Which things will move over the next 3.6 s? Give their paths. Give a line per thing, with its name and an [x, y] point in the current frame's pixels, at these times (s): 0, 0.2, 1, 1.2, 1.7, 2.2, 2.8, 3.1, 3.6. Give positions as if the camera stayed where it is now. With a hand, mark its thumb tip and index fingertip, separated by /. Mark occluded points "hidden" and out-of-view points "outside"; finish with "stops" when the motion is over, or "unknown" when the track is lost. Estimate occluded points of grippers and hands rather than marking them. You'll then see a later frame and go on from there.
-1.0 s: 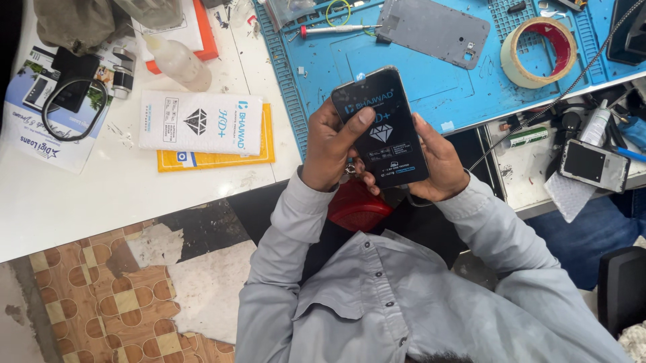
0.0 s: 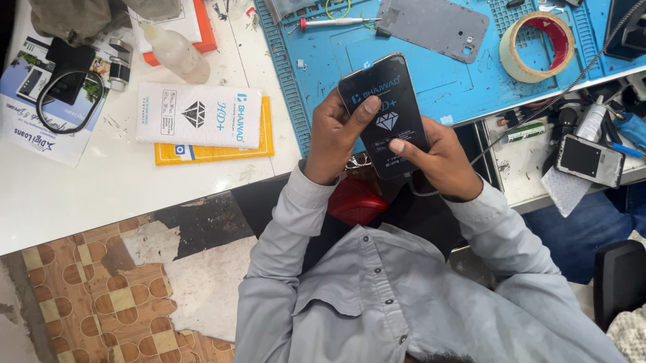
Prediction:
black smartphone with printed screen protector: [385, 116] [401, 122] [400, 167] [393, 138] [418, 181] [422, 196] [428, 187] [426, 168] [419, 141]
left hand: [371, 102]/[377, 88] [360, 100]/[377, 83] [348, 164]/[357, 155] [354, 141]/[344, 93] [406, 170]/[412, 146] [394, 182]/[407, 171] [380, 189]/[388, 190] [367, 160]/[371, 132] [376, 156]/[373, 117]
right hand: [395, 144]/[388, 126] [417, 144]/[399, 133] [420, 176]/[388, 163] [414, 168]/[395, 145] [434, 161]/[433, 161] [435, 172]/[433, 171] [444, 163]/[441, 162] [447, 152]/[440, 149] [442, 138]/[423, 131]

